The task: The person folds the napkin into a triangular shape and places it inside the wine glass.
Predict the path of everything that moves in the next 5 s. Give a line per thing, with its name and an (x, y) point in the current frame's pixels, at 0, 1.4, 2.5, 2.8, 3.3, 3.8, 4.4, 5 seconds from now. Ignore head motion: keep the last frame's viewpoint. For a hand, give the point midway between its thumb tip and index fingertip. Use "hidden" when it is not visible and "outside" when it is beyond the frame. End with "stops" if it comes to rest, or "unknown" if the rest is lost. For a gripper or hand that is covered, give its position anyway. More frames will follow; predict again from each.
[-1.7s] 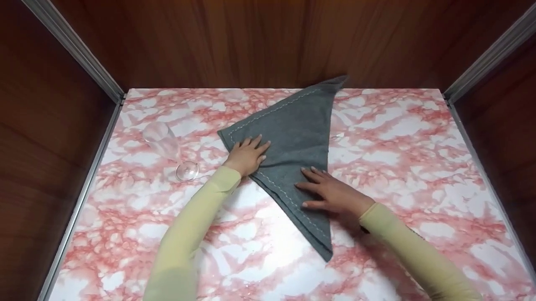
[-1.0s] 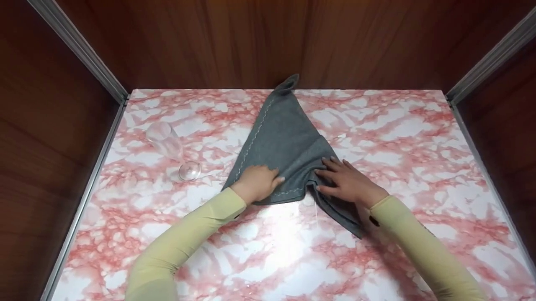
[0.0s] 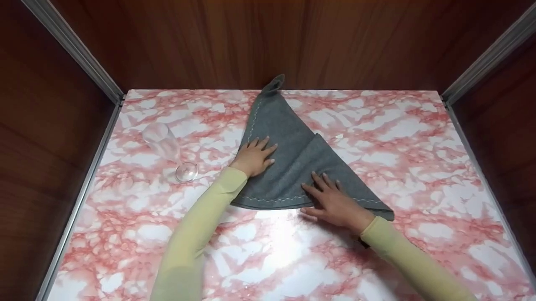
gray cloth napkin: (291, 166) (304, 173) (304, 166) (304, 166) (302, 163) stops
left hand: (280, 150) (287, 187) (300, 190) unknown
right hand: (306, 195) (340, 174) (317, 182) (313, 202) (312, 220) (312, 218) (314, 218) (311, 224)

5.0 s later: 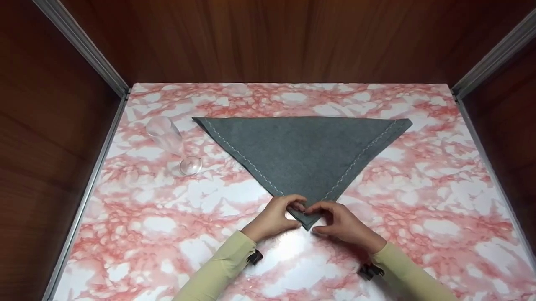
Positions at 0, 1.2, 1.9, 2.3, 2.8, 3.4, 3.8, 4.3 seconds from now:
right hand: (313, 218) (313, 213) (315, 212) (313, 208) (314, 212) (315, 207) stops

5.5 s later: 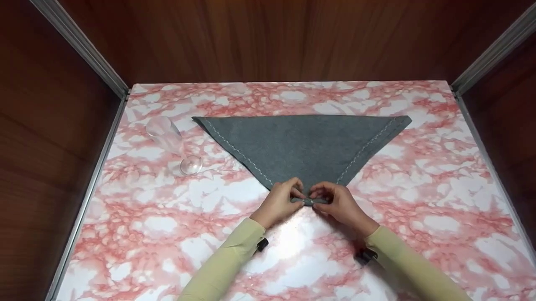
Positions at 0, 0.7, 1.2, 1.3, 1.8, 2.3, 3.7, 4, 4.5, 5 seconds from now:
left hand: (308, 194) (310, 197) (309, 193) (309, 192) (308, 189) (308, 193) (308, 183) (308, 185) (307, 182) (307, 177)
right hand: (316, 195) (314, 195) (315, 193) (314, 193) (316, 191) (315, 189) (318, 184) stops

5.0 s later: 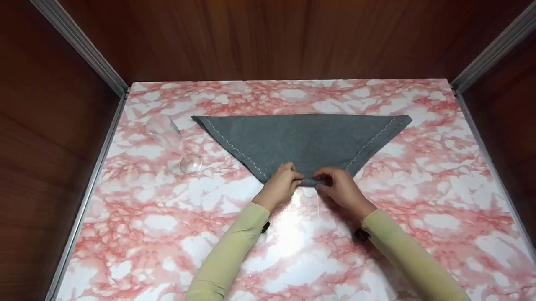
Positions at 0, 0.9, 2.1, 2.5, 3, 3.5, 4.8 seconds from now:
left hand: (307, 176) (307, 176) (309, 177) (307, 175) (306, 173) (310, 171) (310, 165)
right hand: (318, 179) (318, 174) (316, 174) (316, 175) (315, 170) (315, 168) (316, 164)

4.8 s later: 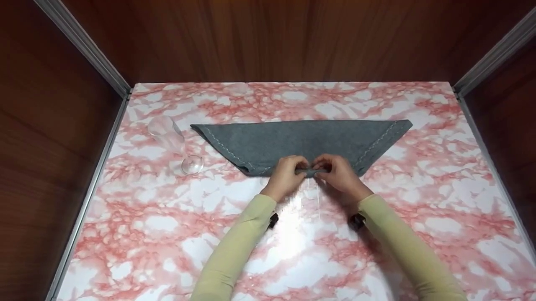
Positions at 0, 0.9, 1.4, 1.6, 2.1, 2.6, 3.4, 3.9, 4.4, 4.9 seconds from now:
left hand: (311, 167) (310, 164) (308, 161) (308, 162) (310, 161) (310, 158) (308, 157) stops
right hand: (317, 166) (317, 165) (318, 164) (317, 163) (317, 162) (316, 161) (316, 158) (315, 155) (315, 154) (315, 150)

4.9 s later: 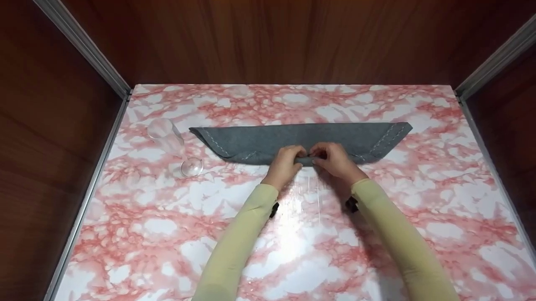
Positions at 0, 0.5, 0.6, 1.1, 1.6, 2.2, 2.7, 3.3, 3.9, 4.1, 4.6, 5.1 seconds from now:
gray cloth napkin: (304, 144) (303, 145) (303, 146) (302, 153) (303, 155) (304, 156) stops
left hand: (309, 156) (308, 156) (308, 157) (308, 169) stops
right hand: (315, 154) (315, 159) (314, 161) (314, 168) stops

